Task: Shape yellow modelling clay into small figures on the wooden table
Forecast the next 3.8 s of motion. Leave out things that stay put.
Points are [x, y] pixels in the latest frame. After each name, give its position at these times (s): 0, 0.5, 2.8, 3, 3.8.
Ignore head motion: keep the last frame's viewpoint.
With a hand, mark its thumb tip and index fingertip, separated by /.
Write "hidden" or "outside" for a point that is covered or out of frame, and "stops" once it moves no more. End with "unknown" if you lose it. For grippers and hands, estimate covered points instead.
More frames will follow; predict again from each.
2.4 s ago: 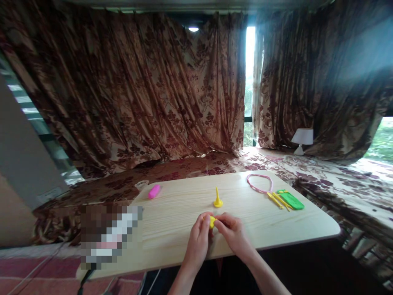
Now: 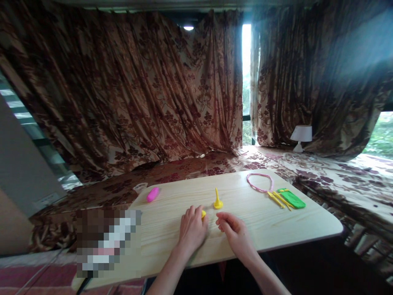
right hand: [222, 220]/[217, 216] [227, 197]/[215, 184] [219, 192]/[217, 186] [216, 194]/[215, 189] [219, 198]/[219, 193]

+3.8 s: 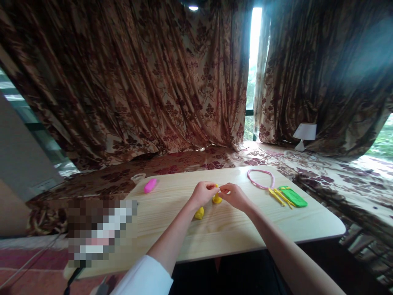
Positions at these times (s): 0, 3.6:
right hand: [219, 193]/[218, 188] [215, 185]/[214, 180]

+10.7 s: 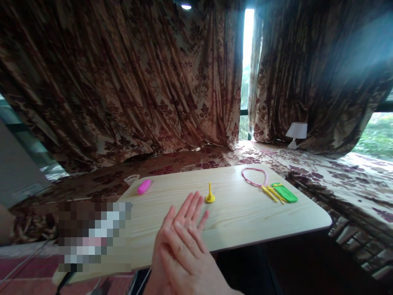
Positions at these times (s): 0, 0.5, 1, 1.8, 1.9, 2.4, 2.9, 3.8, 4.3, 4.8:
left hand: [177, 211]/[191, 195] [188, 217]/[195, 198] [183, 217]/[198, 201] [184, 214]/[198, 198] [177, 211]/[191, 197] [183, 216]/[198, 201] [188, 220]/[202, 204] [206, 259]/[209, 236] [206, 256]/[207, 242] [209, 257]/[209, 240]
right hand: [172, 267]/[160, 238] [168, 255]/[170, 213] [174, 238]/[173, 205] [182, 231]/[177, 206] [168, 269]/[158, 241] [170, 269]/[159, 237] unknown

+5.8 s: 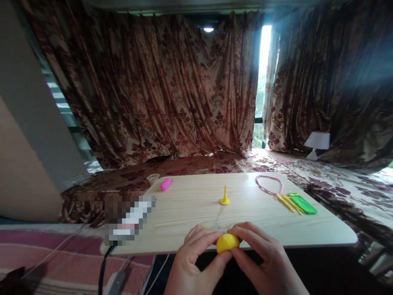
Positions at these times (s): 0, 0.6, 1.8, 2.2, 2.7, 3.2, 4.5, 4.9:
yellow clay lump: [228, 243] [229, 241] [230, 242] [233, 245] [231, 245] [231, 245] [234, 252] [236, 240]
left hand: [227, 249]/[228, 237] [227, 247]/[226, 228] [223, 249]/[222, 231] [223, 252]/[229, 240] [223, 251]/[227, 236] [226, 250]/[228, 238] [233, 250]/[237, 244] [230, 246]/[235, 227]
right hand: [235, 248]/[226, 236] [241, 247]/[232, 234] [241, 254]/[234, 234] [243, 253]/[236, 234] [239, 250]/[230, 233] [241, 249]/[233, 233] [242, 248]/[230, 240] [244, 245]/[236, 232]

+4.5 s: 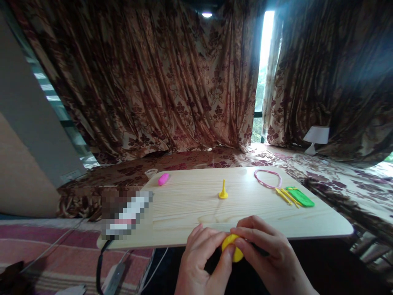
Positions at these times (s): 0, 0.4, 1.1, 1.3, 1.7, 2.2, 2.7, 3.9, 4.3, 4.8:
yellow clay lump: [233, 247] [235, 236] [235, 240] [236, 240] [235, 240] [236, 240] [235, 239] [232, 232] [234, 231] [226, 235]
left hand: [231, 246]/[235, 239] [228, 241]/[234, 222] [228, 244]/[231, 229] [228, 244]/[234, 231] [227, 245]/[233, 233] [228, 247]/[234, 232] [227, 244]/[231, 231] [224, 243]/[223, 227] [227, 243]/[231, 230] [223, 238]/[225, 225]
right hand: [240, 244]/[228, 236] [243, 240]/[235, 227] [244, 245]/[235, 228] [244, 246]/[236, 228] [243, 243]/[235, 231] [243, 246]/[235, 231] [242, 246]/[235, 234] [237, 236]/[232, 230] [238, 233]/[233, 227] [239, 243]/[233, 218]

